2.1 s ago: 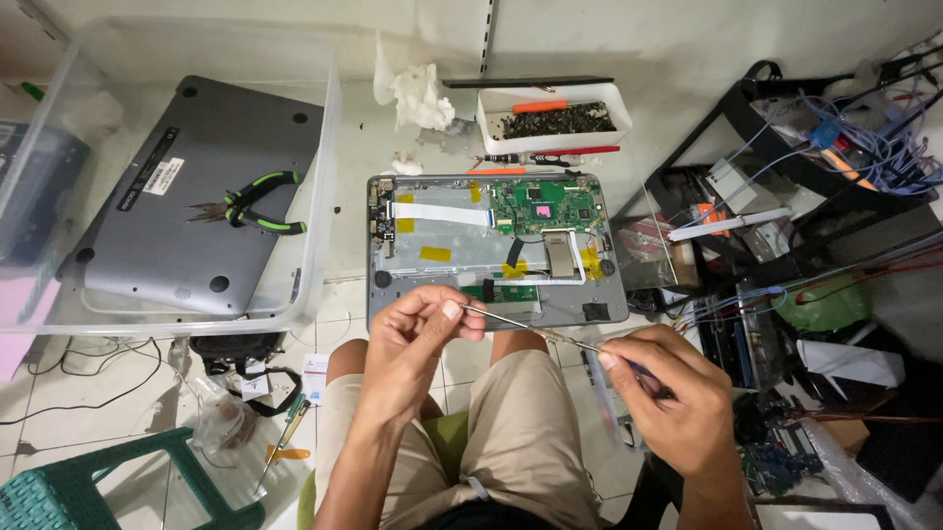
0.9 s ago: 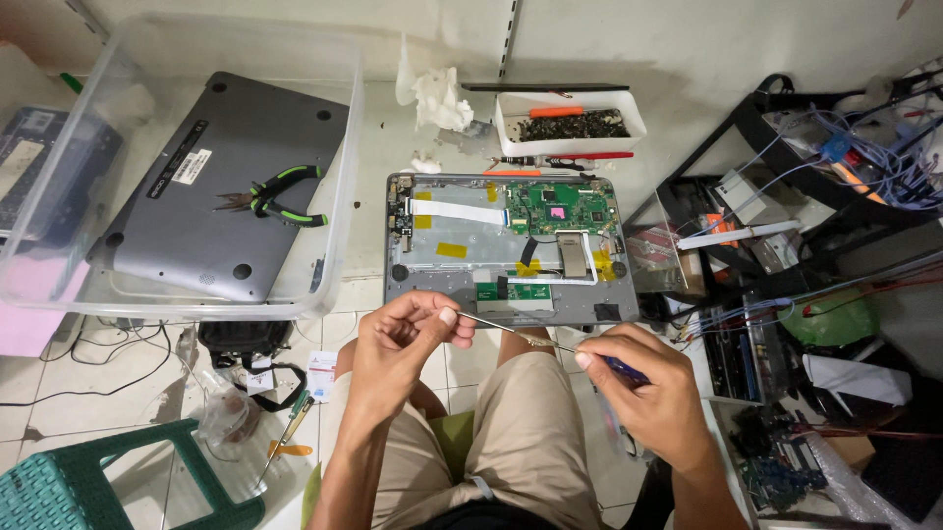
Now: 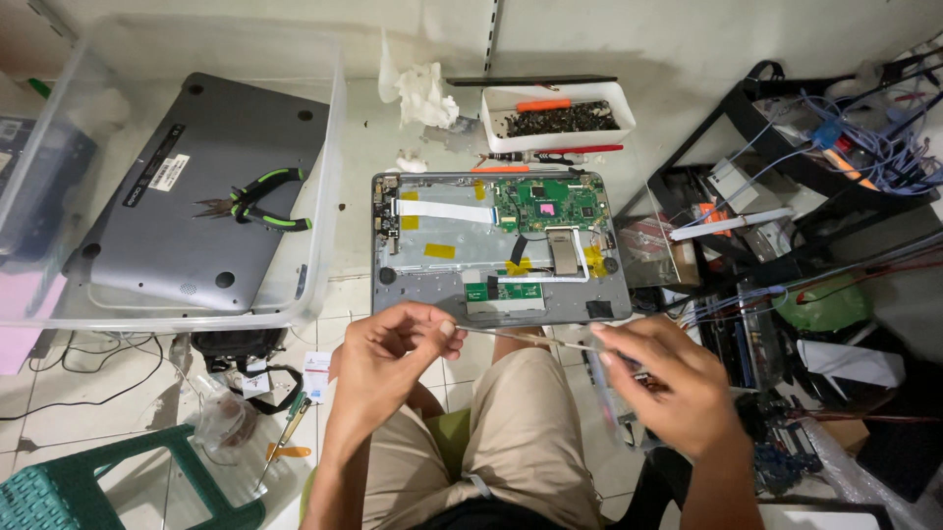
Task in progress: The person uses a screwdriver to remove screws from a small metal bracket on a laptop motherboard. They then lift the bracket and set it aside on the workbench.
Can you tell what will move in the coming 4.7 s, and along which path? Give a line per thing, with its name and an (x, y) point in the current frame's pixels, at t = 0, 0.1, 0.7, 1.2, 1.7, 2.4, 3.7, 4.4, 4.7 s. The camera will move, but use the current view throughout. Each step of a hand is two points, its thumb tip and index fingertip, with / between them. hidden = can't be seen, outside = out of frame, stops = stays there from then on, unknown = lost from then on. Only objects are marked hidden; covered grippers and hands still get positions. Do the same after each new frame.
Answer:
blue-handled screwdriver: (567, 344) (577, 353) (606, 335) (633, 328) (640, 345) (632, 340) (652, 168) (429, 113) (426, 117)
left hand: (449, 326)/(451, 328) (454, 331)/(456, 331) (466, 325)/(471, 318) (492, 333)/(496, 340) (501, 331)/(512, 335) (494, 326)/(507, 317) (385, 245)/(381, 213) (371, 241)/(373, 227) (372, 242)/(374, 230)
right hand: (607, 353)/(600, 327) (610, 363)/(612, 326) (653, 349)/(654, 328) (644, 326)/(632, 330) (631, 349)/(618, 340) (626, 345)/(613, 334) (631, 175)/(617, 170) (417, 128)/(409, 138) (414, 133)/(404, 142)

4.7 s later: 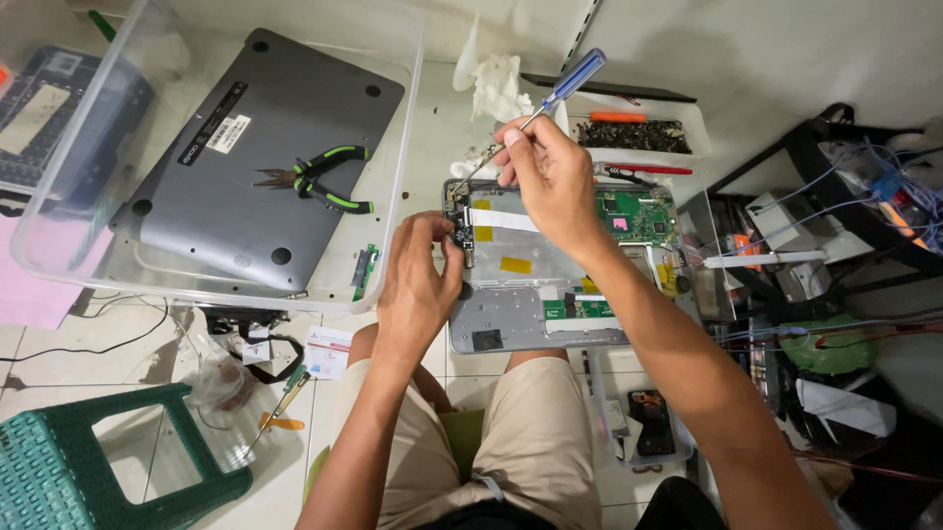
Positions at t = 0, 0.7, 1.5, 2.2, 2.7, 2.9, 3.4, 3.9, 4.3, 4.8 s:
blue-handled screwdriver: (530, 119) (529, 121) (532, 140) (531, 153) (541, 150) (576, 123) (569, 101) stops
left hand: (445, 241)/(449, 228) (446, 239)/(448, 225) (440, 221)/(445, 222) (445, 230)/(442, 235) (442, 228)/(442, 229) (460, 197)/(462, 204) (456, 189)/(458, 185) stops
right hand: (515, 135)/(500, 141) (511, 134)/(497, 139) (526, 136)/(511, 146) (504, 164)/(506, 157) (503, 168)/(502, 160) (532, 139)/(530, 136) (536, 122)/(511, 137) (531, 130)/(510, 146) (524, 137)/(505, 153) (510, 148)/(500, 154)

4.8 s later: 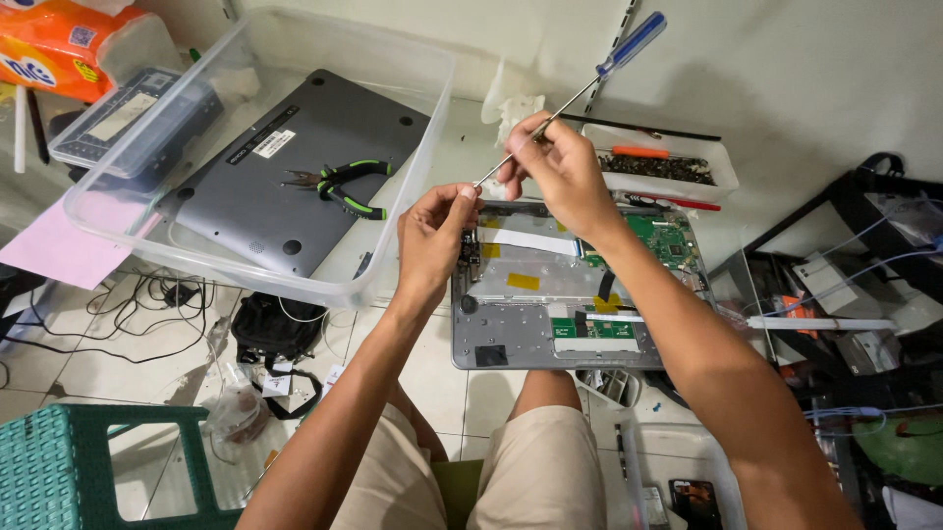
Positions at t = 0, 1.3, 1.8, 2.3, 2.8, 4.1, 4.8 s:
blue-handled screwdriver: (572, 100) (560, 94) (561, 94) (554, 93) (554, 94) (551, 101) (554, 105)
right hand: (517, 139)/(508, 147) (494, 155)/(490, 164) (494, 155)/(490, 166) (492, 161)/(486, 166) stops

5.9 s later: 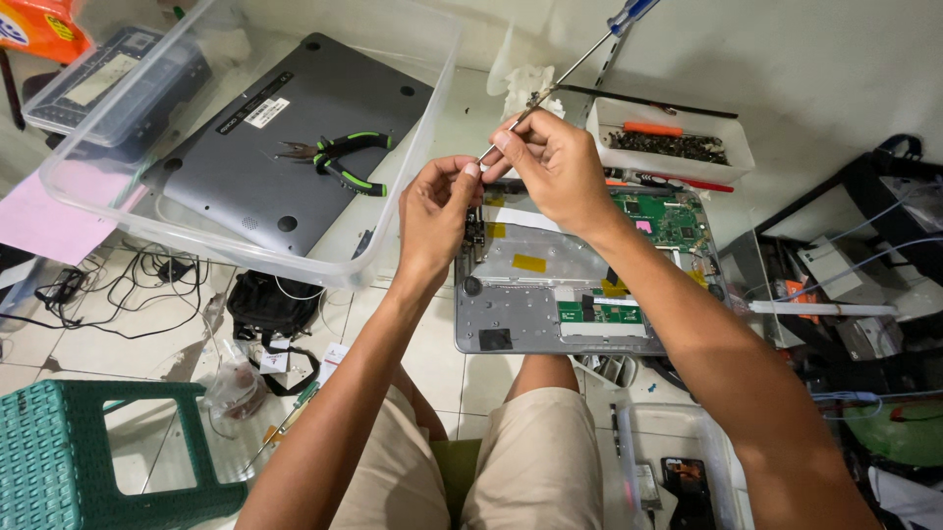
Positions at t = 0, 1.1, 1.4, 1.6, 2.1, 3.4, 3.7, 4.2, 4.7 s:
blue-handled screwdriver: (569, 74) (528, 89) (526, 91) (527, 90) (524, 92) (488, 100) (498, 109) (495, 103) (493, 100)
left hand: (475, 168)/(477, 163) (445, 214)/(451, 193) (446, 215)/(452, 194) (445, 216)/(452, 192) (446, 215)/(453, 192) (445, 216)/(452, 193) (445, 216)/(453, 193) (445, 217)/(462, 185) (463, 202)/(445, 134)
right hand: (502, 134)/(496, 141) (475, 162)/(474, 173) (474, 163)/(473, 175) (474, 165)/(472, 176) (472, 165)/(471, 177) (458, 170)/(471, 178) stops

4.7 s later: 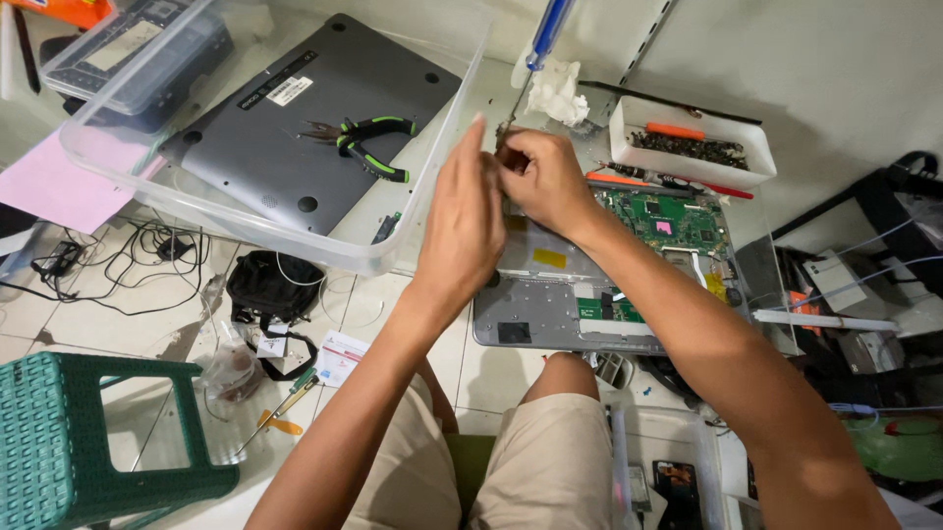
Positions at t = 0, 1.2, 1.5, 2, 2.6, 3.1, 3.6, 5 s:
blue-handled screwdriver: (525, 88) (519, 79) (513, 80) (513, 81) (511, 90) (514, 88) (554, 77) (532, 76)
left hand: (492, 189)/(479, 119) (520, 81)/(525, 71) (511, 85)/(514, 85) (508, 90)/(516, 89) (473, 212)/(496, 171) (455, 218)/(495, 208) (502, 176)/(497, 158) (505, 180)/(502, 181)
right hand: (480, 158)/(499, 174) (506, 154)/(515, 158) (499, 155)/(511, 163) (503, 155)/(513, 163) (486, 154)/(497, 153) (489, 153)/(496, 153) (511, 139)/(516, 141) (533, 126)/(531, 126)

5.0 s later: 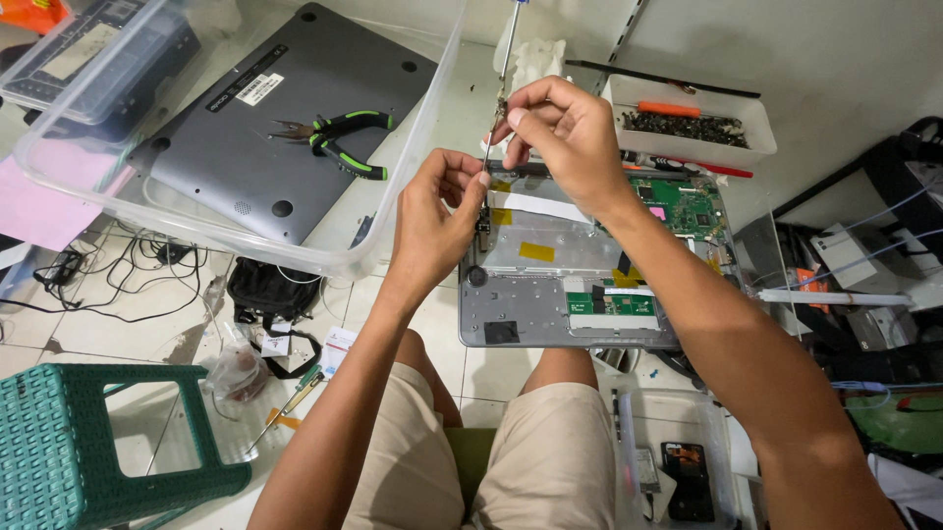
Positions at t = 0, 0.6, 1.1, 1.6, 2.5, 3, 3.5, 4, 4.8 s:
blue-handled screwdriver: (505, 62) (513, 66) (511, 68) (510, 68) (550, 49) (507, 68) (575, 43) (659, 130) (751, 225)
left hand: (483, 174)/(481, 176) (484, 179)/(483, 177) (481, 177)/(486, 179) (481, 177)/(493, 175) (454, 192)/(480, 167) (454, 177)/(477, 159) (460, 199)/(475, 163) (465, 205)/(483, 164) (473, 194)/(487, 158)
right hand: (509, 116)/(507, 116) (509, 115)/(510, 123) (509, 116)/(507, 122) (508, 115)/(508, 119) (529, 90)/(523, 102) (488, 133)/(495, 143) (545, 78)/(537, 81) outside (748, 238)/(735, 265)

